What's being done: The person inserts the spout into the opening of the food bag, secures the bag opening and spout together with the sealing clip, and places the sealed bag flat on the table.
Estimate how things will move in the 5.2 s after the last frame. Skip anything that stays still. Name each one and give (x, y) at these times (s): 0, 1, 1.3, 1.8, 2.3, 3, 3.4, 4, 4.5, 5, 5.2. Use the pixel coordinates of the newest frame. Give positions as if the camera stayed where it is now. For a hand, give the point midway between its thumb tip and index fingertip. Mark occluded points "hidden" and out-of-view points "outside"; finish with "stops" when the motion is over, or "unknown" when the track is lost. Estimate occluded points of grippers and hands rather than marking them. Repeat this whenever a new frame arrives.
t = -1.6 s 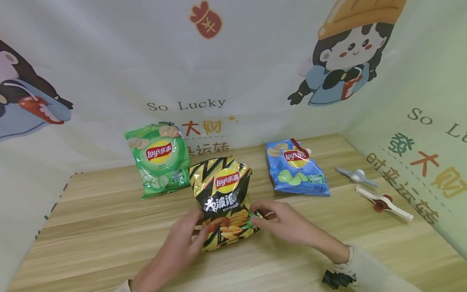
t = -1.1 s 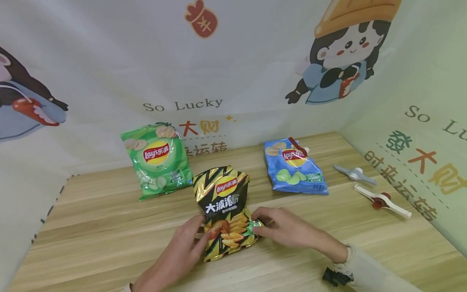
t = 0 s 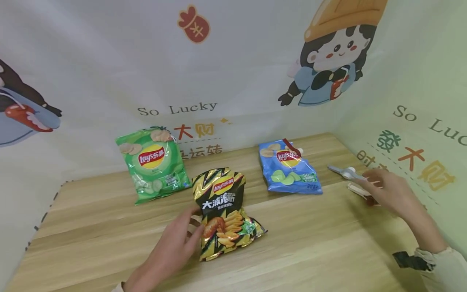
white sealing clip: (364, 192) (370, 194) (371, 195) (333, 186) (268, 189) (214, 200) (220, 204) stops
red capped spout: (372, 200) (370, 196) (370, 195) (332, 186) (271, 186) (224, 190) (235, 198) stops
left hand: (203, 211) (218, 201) (220, 203) (222, 203) (220, 193) (206, 197) (213, 207) (214, 210) (215, 212) (214, 207) (214, 208)

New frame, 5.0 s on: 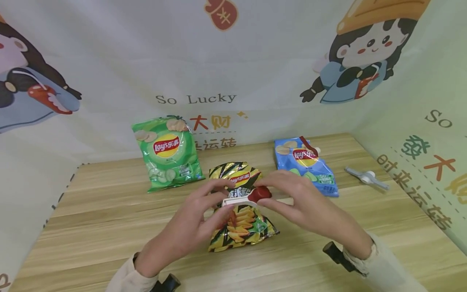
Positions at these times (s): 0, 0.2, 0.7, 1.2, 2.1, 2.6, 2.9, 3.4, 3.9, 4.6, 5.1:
white sealing clip: (250, 202) (251, 203) (252, 203) (251, 208) (251, 210) (271, 233) (263, 250) (230, 263) stops
red capped spout: (260, 195) (261, 195) (262, 197) (262, 201) (262, 205) (266, 194) (267, 192) (265, 195) (265, 195) (265, 176) (265, 160)
left hand: (230, 203) (231, 204) (231, 205) (230, 203) (228, 199) (238, 214) (232, 231) (201, 244) (199, 246) (198, 212) (200, 185)
right hand: (250, 193) (251, 192) (253, 195) (253, 196) (253, 201) (259, 191) (259, 189) (258, 190) (256, 191) (256, 173) (257, 156)

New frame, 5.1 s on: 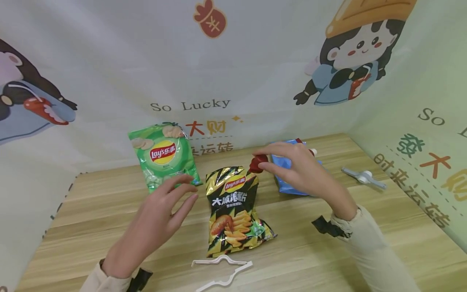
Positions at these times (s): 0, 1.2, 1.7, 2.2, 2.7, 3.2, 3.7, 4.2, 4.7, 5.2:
black and yellow Lay's chip bag: (234, 211) (234, 210) (235, 207) (234, 203) (231, 205) (222, 215) (225, 216) (224, 212) (221, 212) (220, 213)
red capped spout: (258, 163) (256, 161) (258, 160) (262, 159) (257, 165) (251, 174) (249, 178) (248, 175) (244, 178) (246, 181)
left hand: (195, 190) (222, 169) (223, 165) (223, 164) (221, 173) (222, 173) (224, 181) (224, 175) (222, 175) (228, 178)
right hand: (251, 160) (248, 155) (250, 155) (254, 153) (250, 159) (242, 168) (241, 172) (242, 169) (239, 174) (239, 179)

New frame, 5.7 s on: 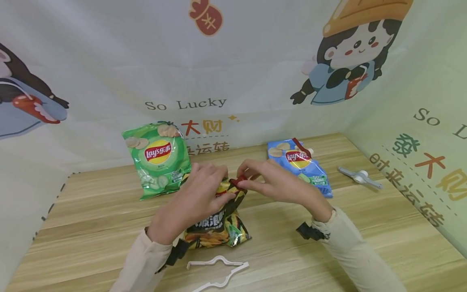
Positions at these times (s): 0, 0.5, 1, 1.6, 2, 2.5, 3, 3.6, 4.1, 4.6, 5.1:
white sealing clip: (220, 271) (220, 271) (220, 271) (220, 271) (220, 271) (220, 271) (220, 272) (224, 271) (229, 267) (238, 258) (257, 220)
left hand: (226, 187) (228, 185) (226, 184) (220, 180) stops
right hand: (233, 179) (232, 178) (231, 177) (234, 174) (248, 186) (233, 228) (223, 261) (231, 266) (233, 260) (243, 250) (260, 215)

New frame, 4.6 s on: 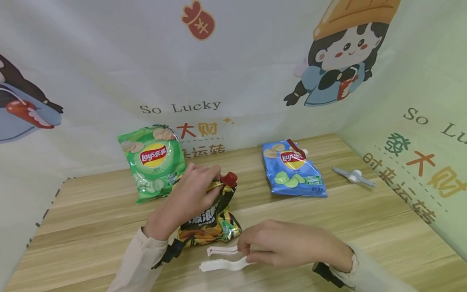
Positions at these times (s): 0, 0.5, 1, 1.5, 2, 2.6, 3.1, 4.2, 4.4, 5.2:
black and yellow Lay's chip bag: (207, 213) (207, 213) (207, 213) (208, 213) (214, 212) (219, 217) (221, 219) (222, 231) (222, 232) (223, 228)
white sealing clip: (233, 259) (251, 220) (254, 189) (256, 175) (243, 177) (235, 190) (236, 192) (248, 203) stops
red capped spout: (229, 179) (229, 179) (226, 177) (231, 181) (232, 179) (240, 183) (242, 185) (252, 197) stops
left hand: (216, 182) (217, 183) (217, 183) (217, 183) (220, 179) (221, 185) (226, 186) (239, 190) (237, 184) (221, 190)
right hand: (239, 251) (255, 215) (259, 190) (257, 178) (246, 182) (242, 192) (243, 191) (244, 203) stops

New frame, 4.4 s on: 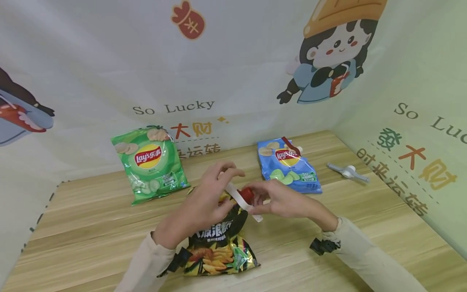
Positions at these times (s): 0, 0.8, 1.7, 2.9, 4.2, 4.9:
black and yellow Lay's chip bag: (217, 231) (218, 227) (222, 230) (220, 231) (220, 227) (224, 214)
white sealing clip: (242, 201) (240, 199) (241, 198) (240, 198) (240, 196) (245, 186)
red capped spout: (247, 195) (247, 196) (250, 194) (250, 197) (250, 195) (254, 185)
left hand: (232, 182) (215, 189) (226, 186) (227, 188) (221, 185) (207, 206)
right hand: (239, 201) (238, 200) (239, 196) (231, 199) (234, 197) (238, 186)

